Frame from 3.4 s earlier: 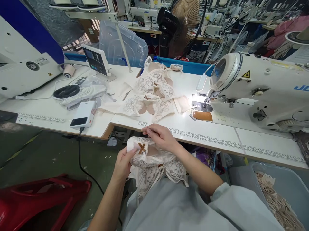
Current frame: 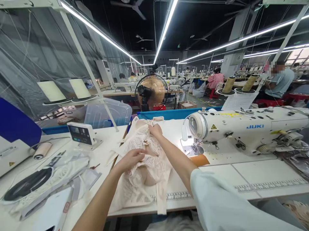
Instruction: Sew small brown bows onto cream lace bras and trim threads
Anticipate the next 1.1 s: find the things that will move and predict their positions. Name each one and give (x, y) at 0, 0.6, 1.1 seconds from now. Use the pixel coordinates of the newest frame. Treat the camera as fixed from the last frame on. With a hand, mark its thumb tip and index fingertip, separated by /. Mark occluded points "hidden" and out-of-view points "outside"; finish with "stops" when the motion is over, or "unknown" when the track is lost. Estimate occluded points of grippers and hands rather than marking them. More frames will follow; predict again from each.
cream lace bra with brown bow: (142, 168) (115, 193) outside
cream lace bra with brown bow: (144, 139) (133, 133) (136, 205)
small dark thread snips: hidden (141, 92) (144, 158)
left hand: (147, 154)/(146, 154) (125, 155)/(130, 161) outside
right hand: (147, 124)/(150, 125) (131, 91)/(131, 96) (135, 163)/(138, 159)

